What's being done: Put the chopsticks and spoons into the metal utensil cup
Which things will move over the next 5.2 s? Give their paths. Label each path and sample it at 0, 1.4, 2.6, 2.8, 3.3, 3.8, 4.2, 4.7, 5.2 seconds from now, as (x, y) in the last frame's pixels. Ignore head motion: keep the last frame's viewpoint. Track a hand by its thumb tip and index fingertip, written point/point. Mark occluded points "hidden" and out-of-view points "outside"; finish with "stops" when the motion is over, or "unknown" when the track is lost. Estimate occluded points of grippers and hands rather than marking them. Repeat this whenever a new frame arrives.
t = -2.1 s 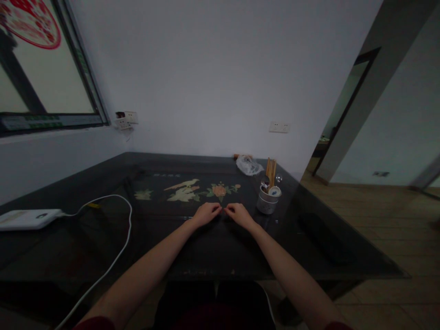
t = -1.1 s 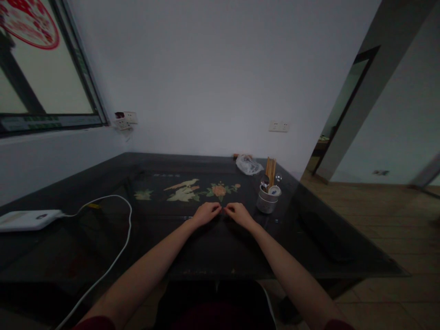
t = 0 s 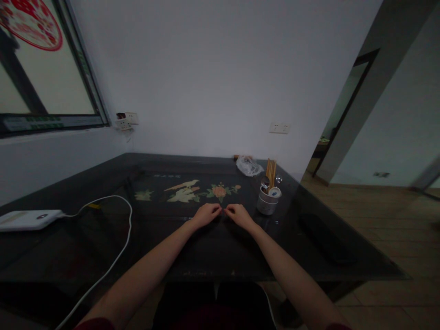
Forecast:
right hand: (226, 210)/(227, 216) (226, 210)/(227, 216) (226, 211)/(227, 216) (226, 211)/(227, 217) (226, 211)/(227, 217) (227, 210)/(227, 216) (227, 207)/(227, 213) (243, 191)/(240, 196) (306, 185)/(299, 186)

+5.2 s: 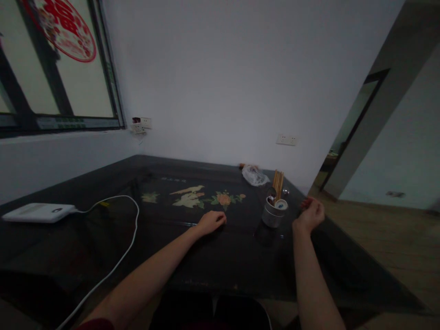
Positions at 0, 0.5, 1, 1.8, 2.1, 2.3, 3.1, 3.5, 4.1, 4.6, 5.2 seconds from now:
metal utensil cup: (274, 213) (274, 213) (274, 214) (262, 212) (250, 212) (243, 214) (235, 217) (234, 218) stops
bunch of chopsticks with metal spoons: (275, 192) (275, 192) (275, 193) (262, 192) (250, 190) (243, 191) (233, 193) stops
bunch of chopsticks with white and metal spoons: (279, 195) (279, 195) (279, 195) (266, 194) (254, 192) (248, 193) (238, 196) stops
left hand: (225, 219)/(225, 224) (225, 219)/(225, 223) (225, 219)/(225, 223) (225, 219)/(225, 223) (225, 219)/(225, 223) (225, 218)/(227, 215) (233, 228)/(231, 208) (234, 228)/(231, 208) (231, 227)/(230, 207) (232, 226)/(230, 207) (228, 218)/(227, 198)
right hand: (314, 200)/(307, 200) (287, 206)/(286, 208) (279, 205)/(279, 206) (266, 204)/(266, 204) (255, 205)/(254, 204) (248, 207)/(246, 205) (239, 212)/(236, 210) (238, 214)/(234, 211) (238, 222)/(232, 212) (234, 229)/(231, 209) (232, 227)/(231, 207)

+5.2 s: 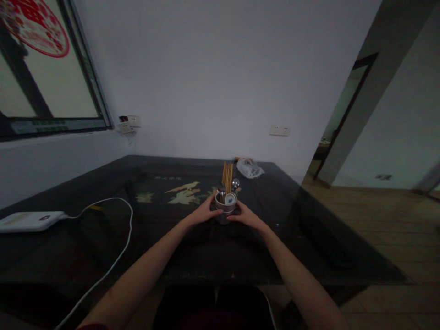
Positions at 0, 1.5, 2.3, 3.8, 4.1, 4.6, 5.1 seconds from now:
bunch of chopsticks with metal spoons: (223, 188) (223, 187) (222, 187) (207, 171) (179, 160) (172, 184) (176, 197)
left hand: (223, 211)/(222, 192) (225, 196)/(226, 191) (224, 195)/(222, 195) (212, 173)/(214, 177) (185, 161)/(186, 163) (173, 189)/(174, 190) (177, 201)/(179, 199)

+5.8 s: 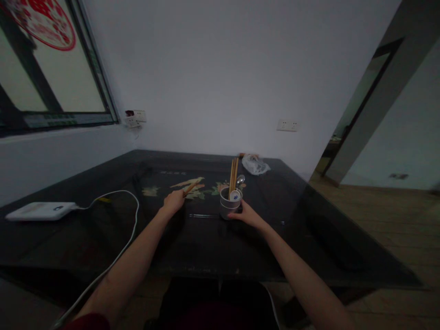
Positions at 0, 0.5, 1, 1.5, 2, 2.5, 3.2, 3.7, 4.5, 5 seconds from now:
bunch of chopsticks with metal spoons: (186, 193) (185, 198) (184, 200) (183, 201) (183, 202) (182, 202) (174, 203) stops
left hand: (185, 197)/(185, 196) (189, 198)/(186, 196) (185, 197)/(183, 195) (182, 198)/(181, 196) (181, 197)/(180, 195) (175, 198)/(177, 195) (183, 192)/(186, 187) (211, 199)/(214, 191) (232, 216)/(226, 194) (231, 215)/(228, 196)
right hand: (228, 216)/(230, 199) (228, 216)/(230, 199) (228, 216)/(230, 199) (228, 216)/(230, 199) (228, 216)/(230, 199) (228, 216)/(230, 199) (228, 216)/(230, 198) (230, 217)/(230, 197) (235, 191)/(232, 187) (228, 196)/(224, 187)

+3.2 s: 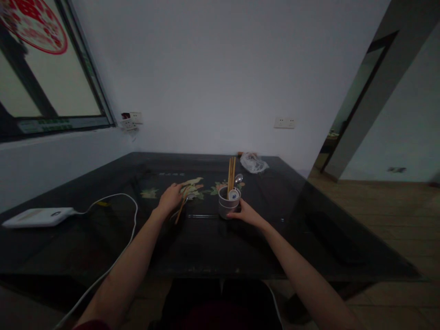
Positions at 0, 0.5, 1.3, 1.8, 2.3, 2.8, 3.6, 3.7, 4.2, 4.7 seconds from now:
bunch of chopsticks with white and metal spoons: (232, 185) (232, 185) (232, 185) (232, 183) (232, 182) (232, 182) (233, 175) (235, 168) (220, 153) (189, 180)
left hand: (182, 193)/(185, 187) (209, 199)/(212, 191) (231, 216)/(225, 194) (231, 214)/(226, 195) (231, 215)/(227, 195) (231, 215)/(227, 195) (231, 214)/(227, 196) (231, 214)/(227, 195) (215, 194)/(212, 181) (183, 184)/(188, 182)
right hand: (228, 216)/(229, 197) (229, 216)/(229, 196) (233, 190)/(230, 186) (227, 195)/(223, 186) (227, 189)/(225, 185) (227, 184)/(226, 184) (228, 171)/(227, 176) (229, 166)/(228, 173) (215, 148)/(210, 159) (184, 172)/(184, 176)

